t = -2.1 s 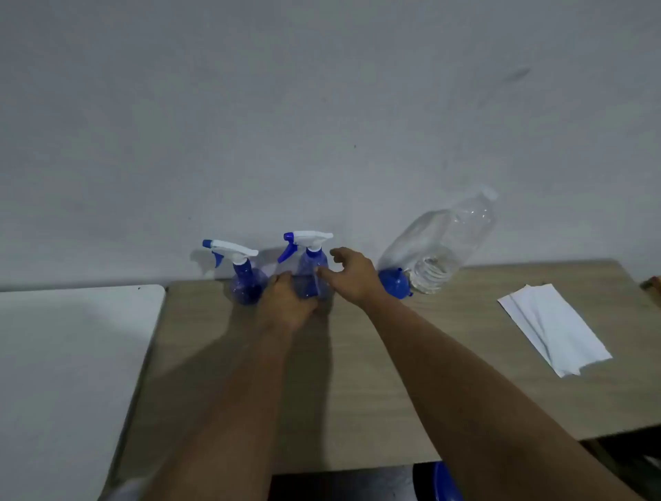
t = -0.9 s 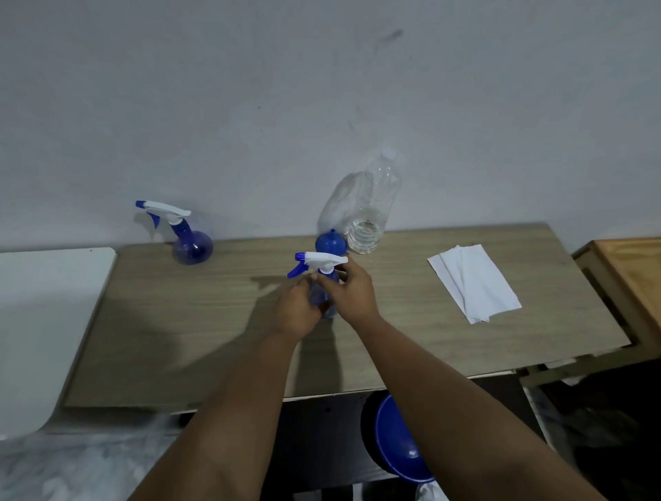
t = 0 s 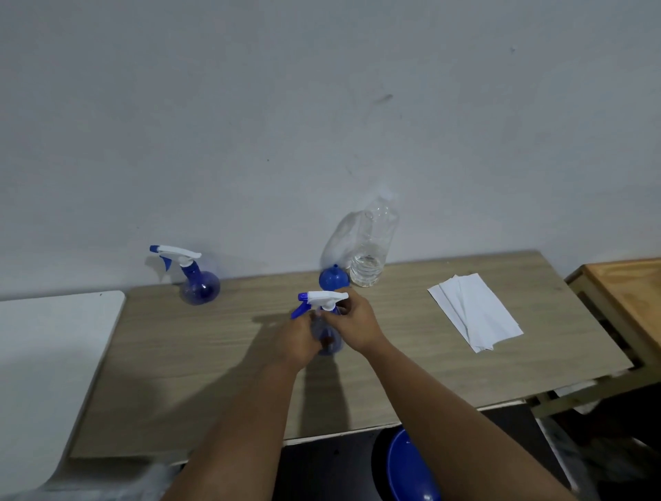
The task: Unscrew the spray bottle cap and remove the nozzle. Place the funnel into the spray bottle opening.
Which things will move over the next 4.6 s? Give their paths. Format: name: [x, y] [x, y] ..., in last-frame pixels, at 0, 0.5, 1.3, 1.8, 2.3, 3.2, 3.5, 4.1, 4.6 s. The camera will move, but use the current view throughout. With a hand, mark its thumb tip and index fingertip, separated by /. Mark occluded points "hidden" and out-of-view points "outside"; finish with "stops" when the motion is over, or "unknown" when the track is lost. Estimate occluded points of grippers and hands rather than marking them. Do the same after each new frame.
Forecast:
translucent blue spray bottle body: [327, 335] [326, 336] [328, 330] [327, 330] [330, 327] [326, 322] [325, 318] [317, 330] [319, 330]
white and blue spray nozzle with tube: [321, 301] [321, 301] [350, 235] [374, 309] [369, 324] [374, 328] stops
blue funnel: [335, 278] [335, 278] [335, 278] [335, 278] [335, 278] [335, 278] [328, 278] [326, 307] [333, 293]
left hand: [328, 338]/[325, 328] [327, 339]/[322, 330] [335, 346]/[324, 330] [333, 344]/[323, 327] [335, 338]/[325, 320] [333, 333]/[319, 318] [327, 323]/[315, 316] [318, 341]/[309, 326] [321, 336]/[312, 327]
right hand: [319, 317]/[326, 305] [322, 318]/[325, 307] [346, 258]/[349, 265] [381, 321]/[383, 322] [375, 332]/[382, 332] [354, 292]/[359, 281] [336, 289]/[331, 269] [333, 319]/[334, 292] [330, 309]/[340, 285]

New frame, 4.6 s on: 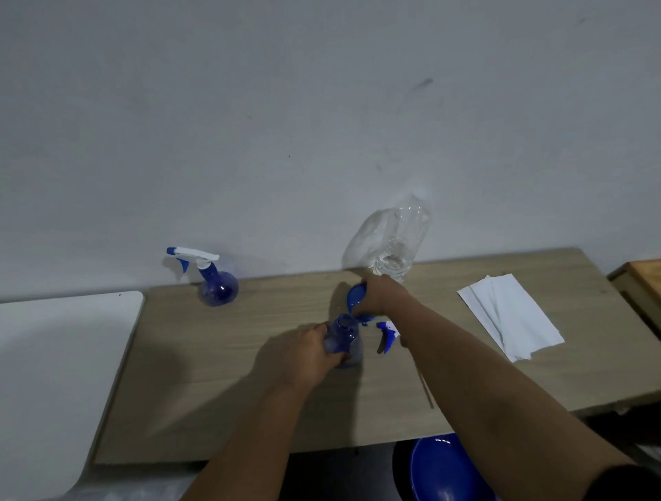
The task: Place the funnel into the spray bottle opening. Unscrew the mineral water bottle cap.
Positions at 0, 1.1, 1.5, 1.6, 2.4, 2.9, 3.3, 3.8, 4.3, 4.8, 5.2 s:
translucent blue spray bottle body: [344, 339] [352, 351] [352, 350] [352, 351] [359, 348] stops
blue funnel: [356, 296] [354, 317] [358, 315] stops
clear plastic water bottle: [402, 240] [402, 240] [402, 240] [402, 240] [402, 240] [405, 247] [432, 269] [433, 293] stops
white bottle cap: [419, 194] [419, 194] [419, 194] [419, 194] [419, 194] [416, 197] [458, 221] [461, 241] [458, 239] [468, 241] [482, 223]
left hand: [347, 346]/[336, 337] [353, 357]/[350, 348] [361, 352]/[354, 351] [364, 351]/[356, 350] [369, 259]/[345, 240] [419, 237]/[399, 212] [458, 260]/[433, 227] [463, 284]/[426, 246] [459, 279]/[424, 245] [462, 282]/[428, 248] [463, 283]/[427, 247]
right hand: [354, 315]/[364, 288] [342, 348]/[366, 292] [344, 345]/[364, 298] [343, 347]/[365, 296] [442, 231]/[446, 224] [408, 204]/[413, 193] [447, 226]/[453, 216] [445, 244]/[452, 242] [443, 247]/[445, 233] [450, 250]/[455, 235] [463, 229]/[463, 215]

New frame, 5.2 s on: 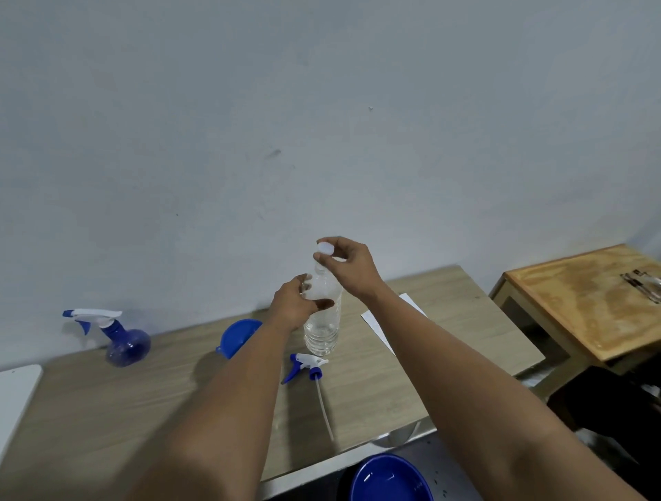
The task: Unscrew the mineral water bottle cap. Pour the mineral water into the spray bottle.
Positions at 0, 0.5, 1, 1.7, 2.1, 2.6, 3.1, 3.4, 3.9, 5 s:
clear plastic water bottle: [322, 313] [321, 311] [322, 308] [318, 312] [320, 308] [330, 287] [319, 357] [328, 375] [334, 379] [335, 385]
white bottle cap: [324, 249] [362, 341] [357, 370] [353, 378] [353, 378] [353, 378] hidden hidden hidden hidden
left hand: [333, 301]/[309, 277] [333, 303]/[308, 277] [337, 303]/[307, 275] [267, 334]/[235, 294] [271, 364]/[239, 313] [268, 367]/[238, 322] [259, 371]/[235, 336] [257, 371]/[237, 336] stops
right hand: [318, 256]/[319, 245] [356, 350]/[359, 341] [356, 368]/[365, 354] [297, 317]/[334, 278] [302, 307]/[330, 289] [306, 280]/[336, 255] [286, 356]/[295, 321] [288, 376]/[299, 338] [293, 381]/[301, 347] [303, 385]/[306, 364]

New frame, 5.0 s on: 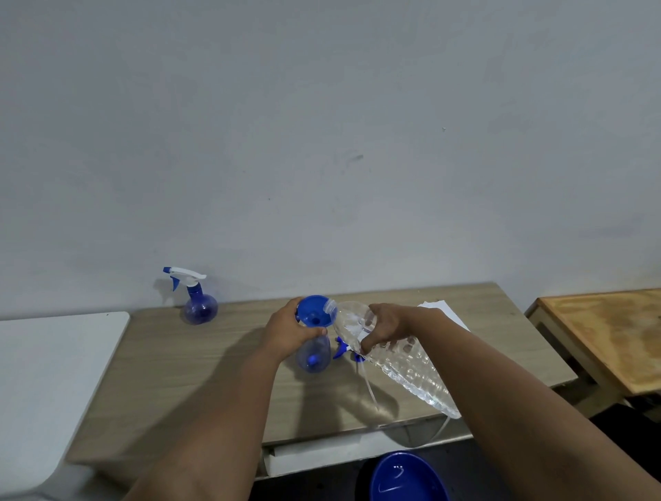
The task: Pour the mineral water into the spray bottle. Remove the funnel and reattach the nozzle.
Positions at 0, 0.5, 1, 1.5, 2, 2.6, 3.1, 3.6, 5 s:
clear plastic water bottle: [393, 355] [393, 354] [392, 353] [393, 353] [394, 352] [394, 353] [393, 353] [389, 303] [371, 294]
right hand: [370, 348]/[372, 332] [363, 348]/[373, 331] [365, 347]/[370, 332] [365, 349]/[370, 331] [363, 352]/[368, 332] [362, 359]/[369, 333] [365, 346]/[371, 323] [368, 295]/[383, 272] [359, 300]/[388, 283]

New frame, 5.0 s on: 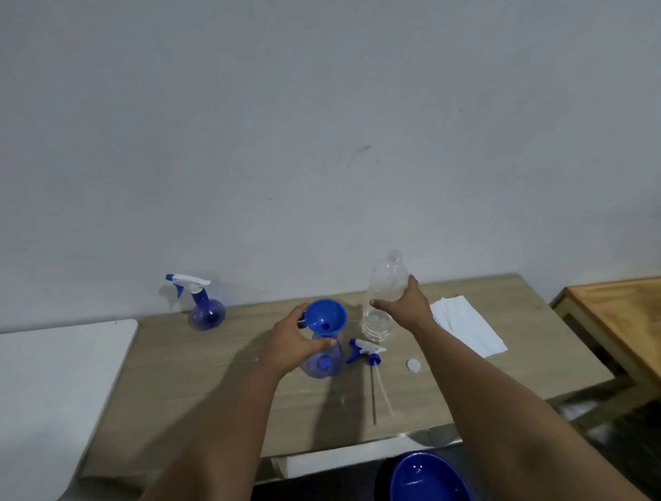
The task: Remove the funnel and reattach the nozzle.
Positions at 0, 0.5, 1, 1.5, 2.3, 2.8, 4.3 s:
translucent blue spray bottle body: [323, 357] [324, 355] [324, 357] [317, 349] [312, 349] [319, 359] [322, 367]
white and blue spray nozzle with tube: [367, 349] [367, 349] [367, 349] [367, 349] [364, 353] [362, 355] [322, 329]
blue funnel: [324, 317] [324, 317] [313, 316] [330, 280] [332, 332] [333, 346] [333, 346]
left hand: [338, 344]/[318, 307] [330, 354]/[312, 316] [333, 352]/[320, 337] [324, 348]/[321, 333] [321, 353]/[317, 331] [328, 363]/[326, 339] [327, 359]/[325, 345]
right hand: [371, 304]/[402, 284] [374, 316]/[371, 321] [316, 335]/[319, 307] [323, 283]/[341, 268] [341, 338]/[345, 327] [369, 360]/[379, 359] [321, 345]/[320, 334]

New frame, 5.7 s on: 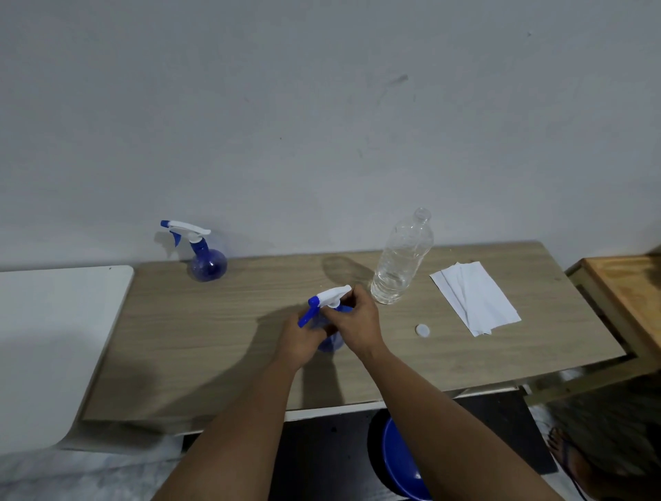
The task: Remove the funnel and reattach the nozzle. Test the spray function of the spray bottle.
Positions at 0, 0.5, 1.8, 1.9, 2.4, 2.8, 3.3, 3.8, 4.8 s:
translucent blue spray bottle body: [328, 334] [331, 336] [331, 334] [331, 334] [311, 330] [265, 313] [294, 395] [308, 427] [301, 423]
white and blue spray nozzle with tube: [328, 299] [329, 299] [328, 300] [329, 300] [311, 265] [254, 223] [240, 331] [258, 354] [252, 343]
left hand: [332, 322]/[331, 319] [334, 322]/[333, 321] [338, 328]/[329, 323] [338, 330]/[330, 324] [326, 330]/[311, 312] [277, 311]/[268, 280] [190, 389]/[164, 367] [196, 387]/[174, 364] [214, 381]/[192, 352]
right hand: [323, 311]/[335, 300] [328, 315]/[332, 302] [328, 312]/[327, 301] [328, 313]/[327, 302] [304, 295]/[317, 294] [236, 250]/[219, 221] [246, 360]/[234, 353] [262, 378]/[258, 375] [243, 358]/[252, 355]

